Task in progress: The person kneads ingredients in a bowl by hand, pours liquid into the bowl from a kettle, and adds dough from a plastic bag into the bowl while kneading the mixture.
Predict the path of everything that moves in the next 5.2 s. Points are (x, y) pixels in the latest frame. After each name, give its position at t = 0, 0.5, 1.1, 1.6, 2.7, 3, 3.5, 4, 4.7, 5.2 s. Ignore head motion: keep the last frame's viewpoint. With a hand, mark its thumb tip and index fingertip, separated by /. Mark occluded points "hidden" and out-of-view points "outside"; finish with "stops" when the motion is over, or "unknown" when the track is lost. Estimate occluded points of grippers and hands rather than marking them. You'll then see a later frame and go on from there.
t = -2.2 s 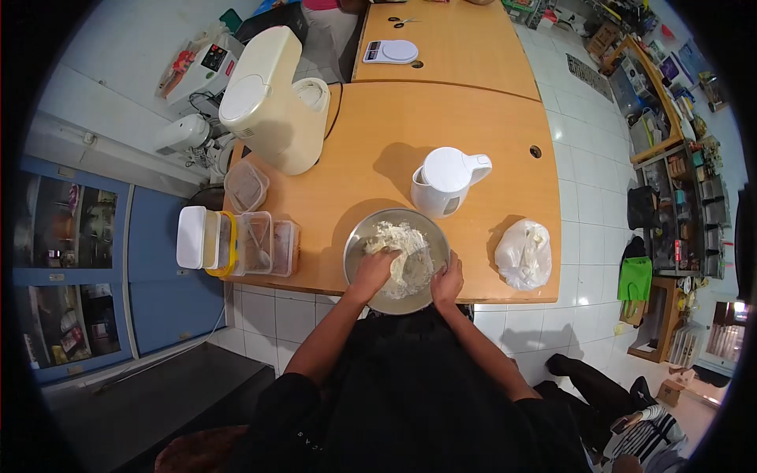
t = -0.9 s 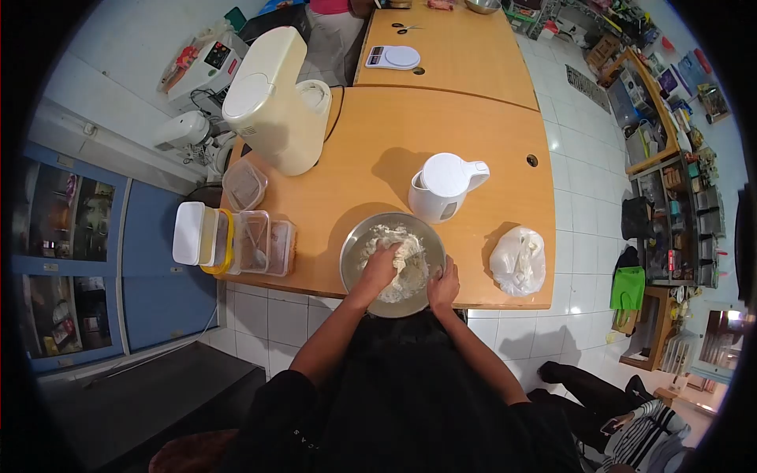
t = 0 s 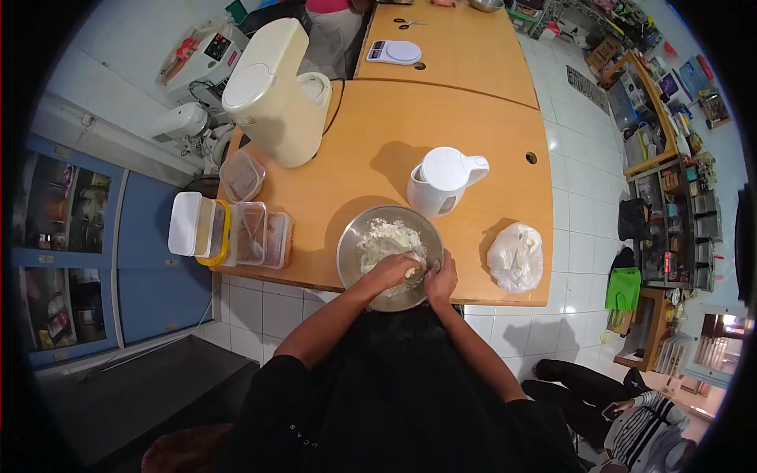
left hand: (403, 277)/(420, 269) (395, 271)/(416, 250) (383, 276)/(396, 261) (378, 266)/(390, 258) (386, 267)/(395, 260) (386, 273)/(394, 246) (383, 269)/(398, 249) (390, 259)/(399, 244) (385, 288)/(396, 272) (394, 286)/(409, 270)

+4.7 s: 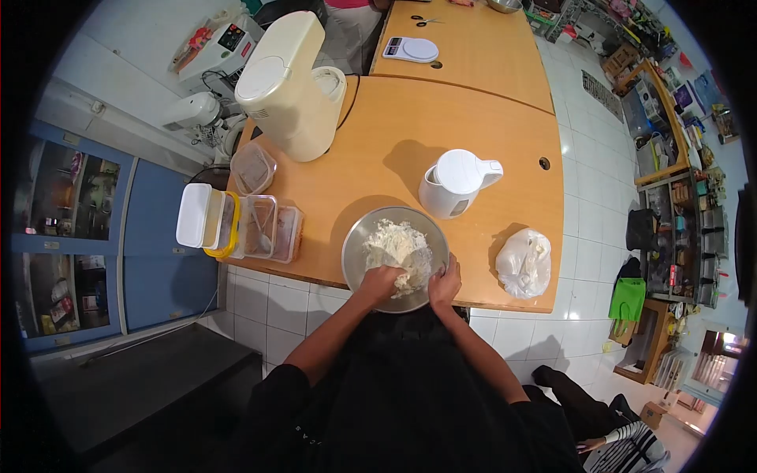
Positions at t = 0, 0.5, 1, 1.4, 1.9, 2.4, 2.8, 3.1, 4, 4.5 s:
left hand: (393, 287)/(404, 272) (402, 285)/(418, 271) (400, 280)/(411, 265) (400, 274)/(413, 255) (397, 257)/(411, 239) (401, 280)/(415, 269) (398, 282)/(408, 275) (395, 260)/(402, 236) (403, 277)/(413, 260) (396, 280)/(408, 271)

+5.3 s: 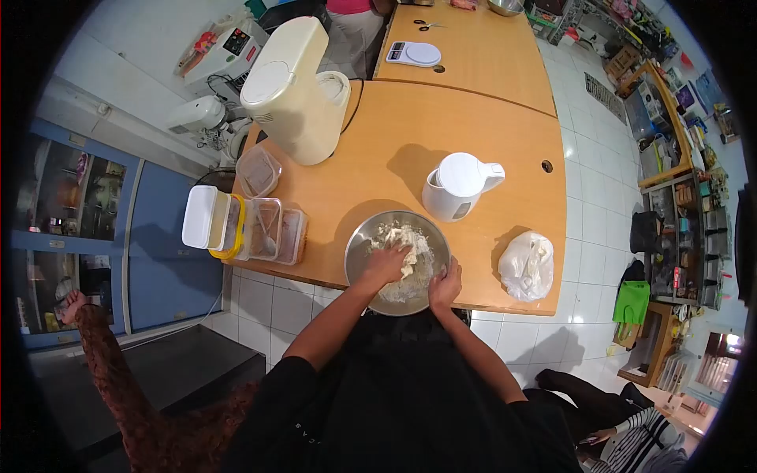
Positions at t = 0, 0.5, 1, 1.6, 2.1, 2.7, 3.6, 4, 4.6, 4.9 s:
left hand: (395, 265)/(412, 244) (403, 276)/(412, 247) (406, 291)/(419, 274) (406, 271)/(417, 253) (411, 283)/(422, 251) (403, 289)/(417, 281) (404, 289)/(409, 260) (414, 277)/(416, 262) (411, 254)/(413, 234) (403, 287)/(414, 268)

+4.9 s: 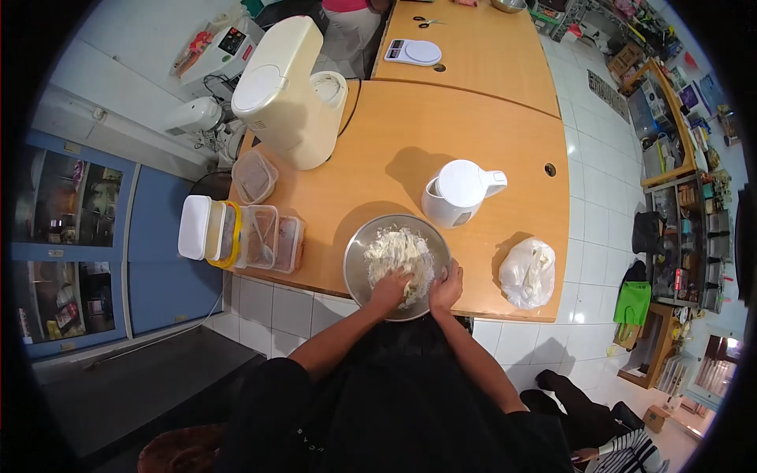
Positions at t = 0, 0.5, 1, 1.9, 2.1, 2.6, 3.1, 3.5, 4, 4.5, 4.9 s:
crumbly flour dough: (400, 258) (400, 258) (397, 260) (395, 255) (395, 260) (399, 257) (401, 258) (408, 264) (415, 268) (410, 273) (408, 259)
small clear plastic bag of flour: hidden hidden hidden hidden hidden hidden hidden hidden (532, 272) (484, 275) (412, 304)
left hand: (402, 295)/(412, 276) (402, 296)/(413, 278) (408, 295)/(416, 268) (403, 292)/(413, 270) (404, 303)/(410, 281) (408, 295)/(415, 273) (403, 282)/(418, 261) (400, 287)/(410, 267) (407, 285)/(417, 266) (394, 285)/(399, 265) (388, 283)/(393, 265)
right hand: (444, 272)/(451, 259) (444, 275)/(452, 260) (442, 274)/(450, 261) (440, 275)/(449, 259) (441, 273)/(449, 260) (442, 276)/(450, 263) (442, 271)/(450, 259) (508, 281)/(525, 281) (538, 280)/(545, 276) (503, 270)/(499, 265) (422, 285)/(414, 287)

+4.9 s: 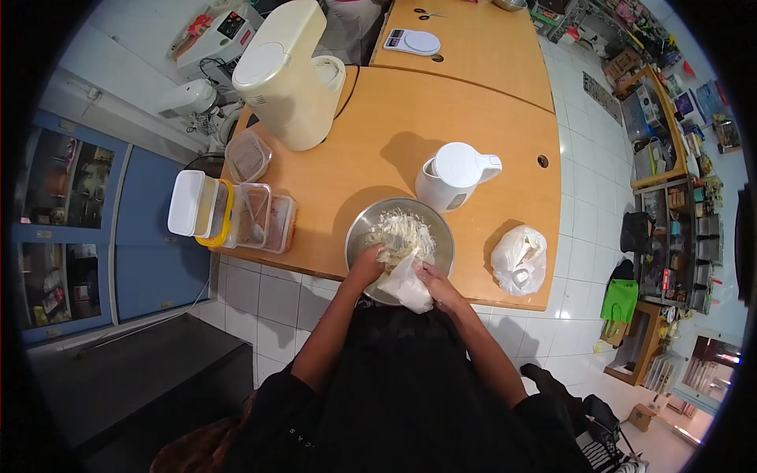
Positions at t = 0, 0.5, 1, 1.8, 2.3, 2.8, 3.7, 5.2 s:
small clear plastic bag of flour: (406, 285) (405, 287) (400, 290) (402, 290) (403, 287) (404, 283) (405, 282) (429, 265)
right hand: (416, 265)/(407, 268) (397, 273)/(393, 278) (392, 275)/(386, 285) (394, 269)/(385, 283) (396, 265)/(386, 280) (400, 269)/(391, 278) (398, 271)/(396, 278) (427, 249)/(414, 257)

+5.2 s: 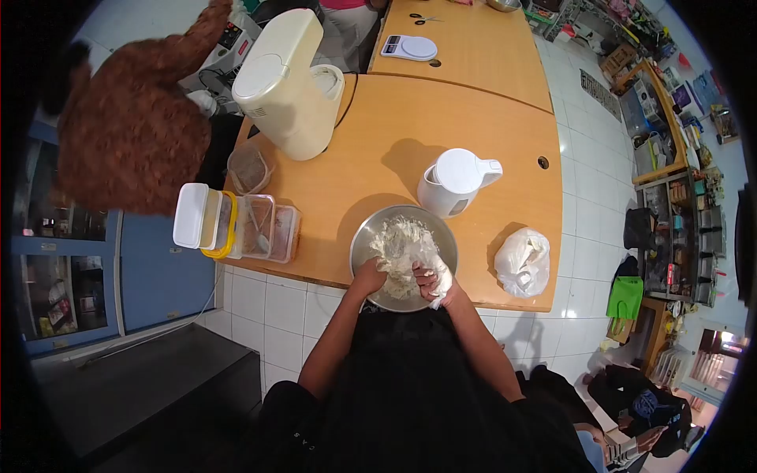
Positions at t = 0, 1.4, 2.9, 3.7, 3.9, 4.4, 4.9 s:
small clear plastic bag of flour: (433, 271) (412, 294) (408, 298) (406, 283) (403, 273) (442, 273) (528, 260)
right hand: (430, 255)/(418, 264) (404, 279)/(399, 292) (398, 289)/(393, 295) (402, 276)/(403, 273) (404, 283)/(409, 278) (454, 278)/(449, 265) (546, 257)/(553, 256)

